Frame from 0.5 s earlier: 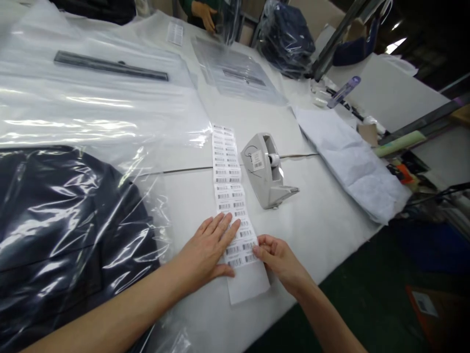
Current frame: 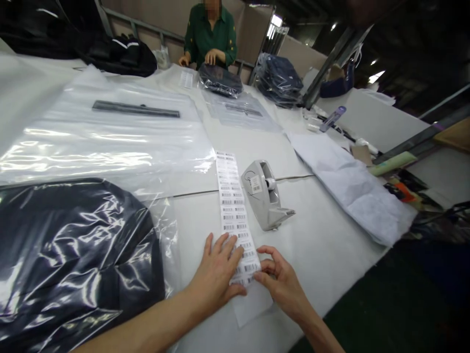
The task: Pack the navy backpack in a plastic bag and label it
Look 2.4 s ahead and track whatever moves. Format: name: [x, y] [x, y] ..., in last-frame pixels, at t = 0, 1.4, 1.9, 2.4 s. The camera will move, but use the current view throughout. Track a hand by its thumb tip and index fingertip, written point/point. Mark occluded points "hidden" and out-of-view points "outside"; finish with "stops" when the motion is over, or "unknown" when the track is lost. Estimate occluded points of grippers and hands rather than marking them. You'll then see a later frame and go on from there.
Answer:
barcode label sheet: [235, 226] [237, 219] [238, 219] outside
small barcode sticker: [251, 268] [252, 275] [260, 276] hidden
left hand: [245, 291]/[244, 255] [241, 278]/[242, 278] [250, 306]/[248, 272] unknown
right hand: [254, 273]/[257, 253] [257, 279]/[254, 276] [272, 281]/[270, 284] unknown

